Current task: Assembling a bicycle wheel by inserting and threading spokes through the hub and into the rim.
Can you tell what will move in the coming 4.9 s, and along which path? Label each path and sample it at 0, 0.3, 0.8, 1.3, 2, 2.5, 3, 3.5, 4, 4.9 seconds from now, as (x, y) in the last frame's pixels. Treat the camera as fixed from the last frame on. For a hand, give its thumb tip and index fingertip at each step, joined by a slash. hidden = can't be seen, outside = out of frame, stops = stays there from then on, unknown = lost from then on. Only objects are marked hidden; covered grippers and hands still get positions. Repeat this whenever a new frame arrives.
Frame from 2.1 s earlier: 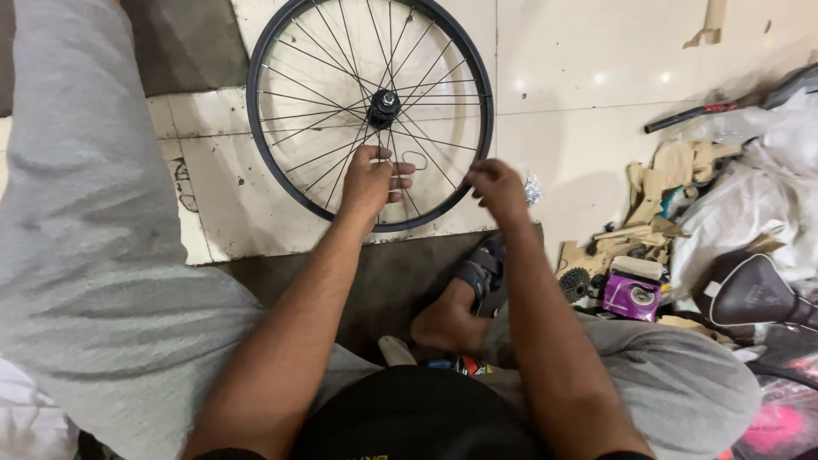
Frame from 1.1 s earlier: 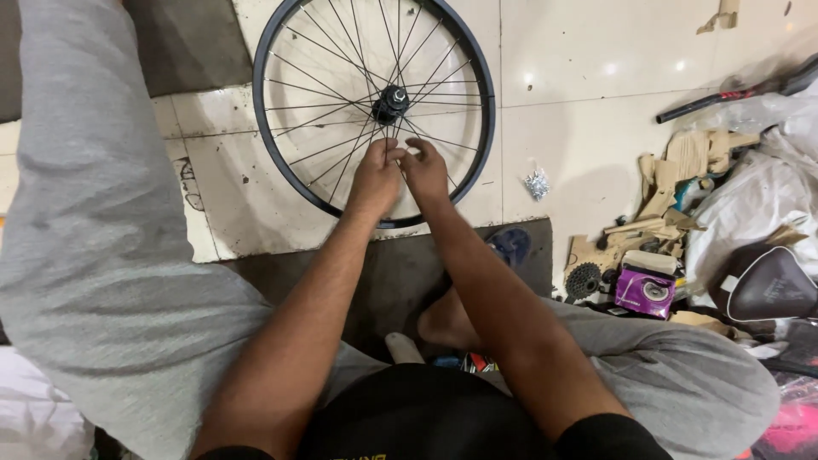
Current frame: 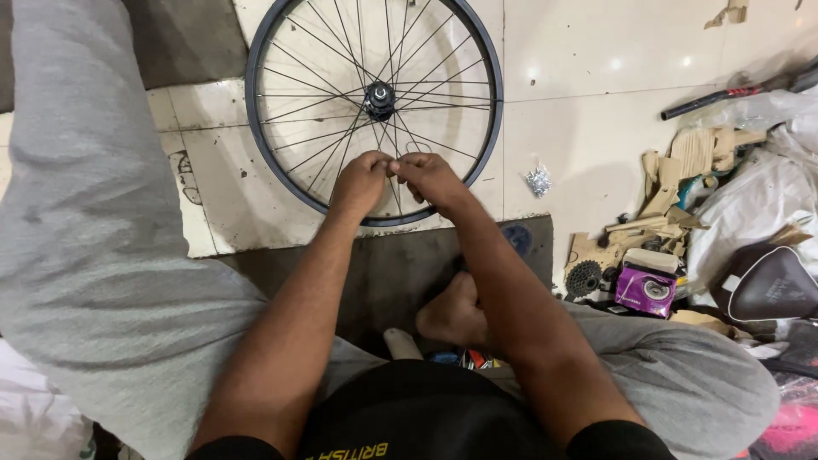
black spoked bicycle wheel: (377, 101) (382, 103) (379, 102) (386, 103) (415, 130) (427, 127) (423, 129) (416, 124) (424, 139) (426, 145)
left hand: (385, 161)/(390, 165) (388, 207)/(382, 207) (396, 202)/(391, 197) (418, 197)/(407, 194) (464, 183)/(461, 189) (456, 174)/(458, 182) (456, 174)/(460, 182) (455, 171)/(457, 177) (460, 181)/(459, 186) (465, 172)/(468, 180)
right hand: (392, 162)/(390, 174) (384, 166)/(392, 174) (387, 168)/(400, 176) (480, 129)/(488, 134) (534, 168)/(535, 162) (529, 175)/(552, 160) (530, 180)/(536, 168) (496, 160)/(500, 157) (531, 148)/(533, 141) (519, 211)/(518, 202)

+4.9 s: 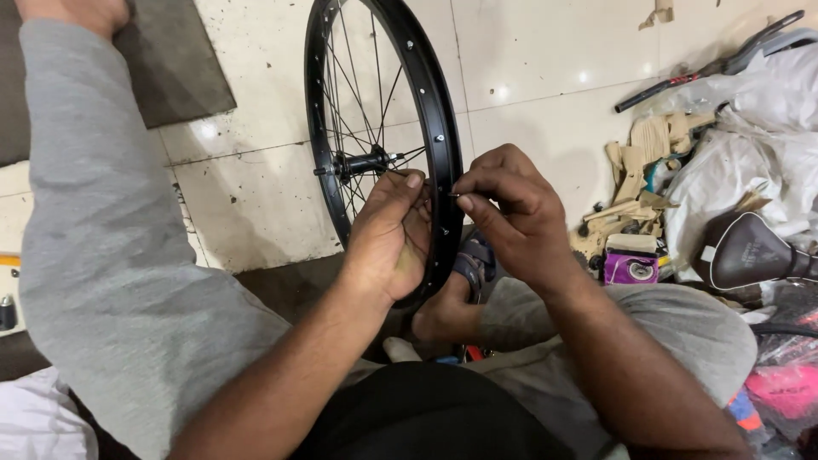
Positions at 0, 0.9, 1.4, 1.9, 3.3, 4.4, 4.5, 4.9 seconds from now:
black spoked bicycle wheel: (373, 156) (371, 157) (369, 151) (351, 150) (339, 153) stops
silver spoke nipple: (454, 194) (439, 188) (440, 177) (437, 174) (422, 180) (427, 183) stops
right hand: (458, 201)/(456, 192) (444, 197)/(443, 186) (450, 185)/(448, 173) (445, 182)/(442, 170) (426, 209)/(440, 199) (426, 211)/(449, 202) (424, 212)/(458, 210) (428, 214)/(464, 218)

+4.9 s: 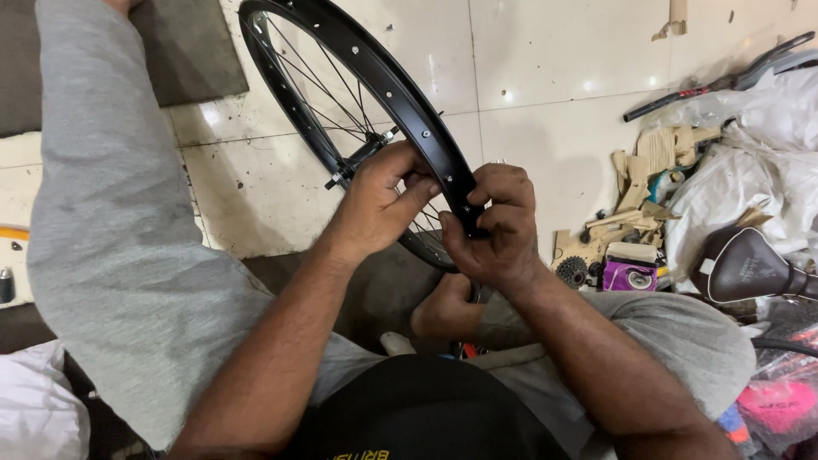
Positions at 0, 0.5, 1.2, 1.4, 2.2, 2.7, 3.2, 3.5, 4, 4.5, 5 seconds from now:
black spoked bicycle wheel: (364, 143) (365, 144) (365, 144) (366, 142) (359, 146) (364, 145) (371, 130) (380, 103) (373, 127) (379, 153) (384, 154)
silver spoke nipple: hidden hidden hidden hidden hidden hidden hidden hidden (496, 100) (431, 129) (443, 131)
left hand: (439, 183)/(443, 173) (435, 177)/(440, 175) (435, 180)/(439, 177) (412, 159)/(414, 157) (391, 136)/(394, 137) (400, 136)/(401, 138) (409, 134)/(410, 126) (407, 126)/(415, 113) (418, 133)/(426, 122) (434, 147)/(443, 139) (439, 149)/(446, 144)
right hand: (445, 210)/(484, 216) (447, 211)/(480, 217) (446, 212)/(477, 216) (448, 212)/(479, 217) (443, 225)/(472, 226) (457, 231)/(482, 227) (519, 143)/(520, 140) (492, 157)/(492, 151) (498, 107)/(498, 100) (443, 135)/(445, 131) (453, 138)/(460, 137)

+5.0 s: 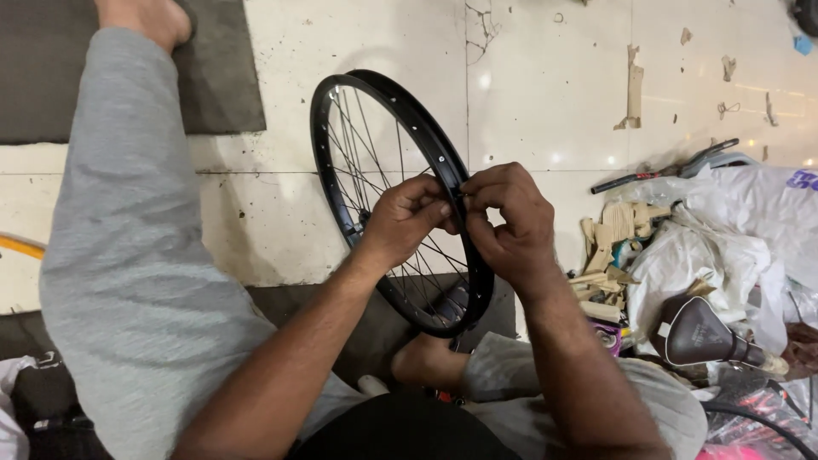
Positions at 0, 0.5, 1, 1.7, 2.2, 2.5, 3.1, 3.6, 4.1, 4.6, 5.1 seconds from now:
silver spoke nipple: (463, 194) (465, 204) (462, 204) (466, 210) (466, 205) (461, 209) (460, 210) (459, 210) (462, 211) (464, 210) hidden
left hand: (450, 205)/(456, 201) (450, 211)/(458, 208) (450, 214)/(455, 212) (454, 217)/(458, 214) (454, 216)/(459, 208) (452, 213)/(458, 209) (452, 215)/(459, 208) (449, 208)/(457, 211) (449, 213)/(454, 218) (456, 214)/(460, 204) (495, 226)/(498, 211)
right hand: (469, 200)/(479, 202) (469, 211)/(481, 211) (460, 219)/(471, 211) (465, 226)/(475, 227) (456, 222)/(472, 212) (468, 275)/(498, 254) (470, 274)/(484, 262) (468, 275)/(484, 266) (460, 282)/(481, 243) (466, 275)/(482, 249) (483, 284)/(529, 237)

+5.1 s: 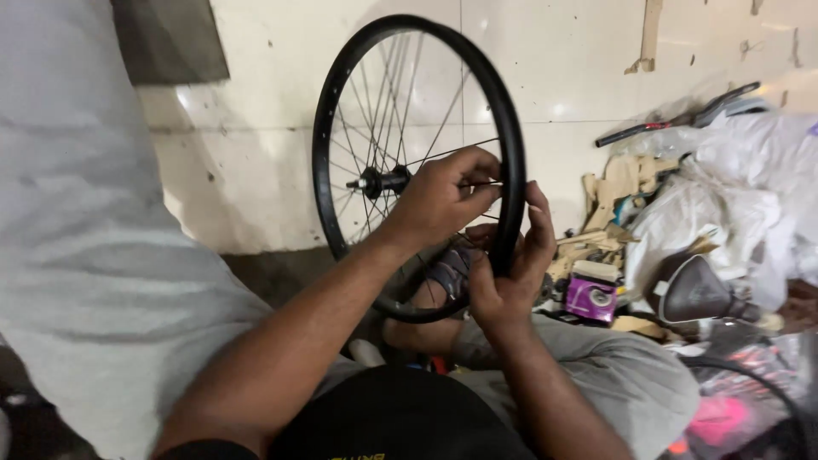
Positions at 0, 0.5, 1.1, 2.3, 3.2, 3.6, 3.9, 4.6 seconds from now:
black spoked bicycle wheel: (406, 176) (391, 177) (397, 175) (396, 178) (400, 178) (421, 214) (415, 160) (375, 99)
left hand: (499, 191)/(502, 175) (502, 194)/(504, 182) (490, 201)/(500, 180) (474, 189)/(479, 195) (472, 196)/(477, 197) (502, 282)/(508, 276) (463, 260)/(480, 256) (389, 198)/(385, 190)
right hand: (484, 253)/(537, 204) (480, 253)/(528, 213) (473, 260)/(521, 219) (465, 265)/(495, 228) (463, 261)/(496, 226) (513, 187)/(525, 150) (513, 181)/(523, 164) (410, 210)/(427, 229)

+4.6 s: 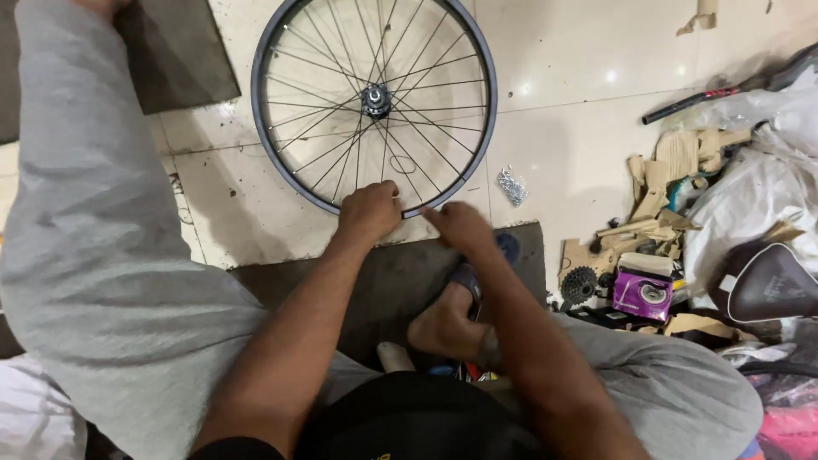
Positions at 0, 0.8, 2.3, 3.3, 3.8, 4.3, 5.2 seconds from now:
black spoked bicycle wheel: (374, 100) (383, 109) (390, 107) (406, 205) (408, 197) (414, 197) (407, 173)
silver spoke nipple: hidden hidden hidden outside hidden hidden (528, 183)
left hand: (397, 202)/(394, 194) (396, 207)/(402, 192) (441, 187)/(443, 193) (444, 224)/(445, 235) (431, 187)/(452, 191) (444, 167)/(458, 176) (432, 193)/(440, 207)
right hand: (423, 211)/(443, 229) (402, 189)/(405, 188) (498, 166)/(504, 168) outside outside outside (545, 185)/(532, 171)

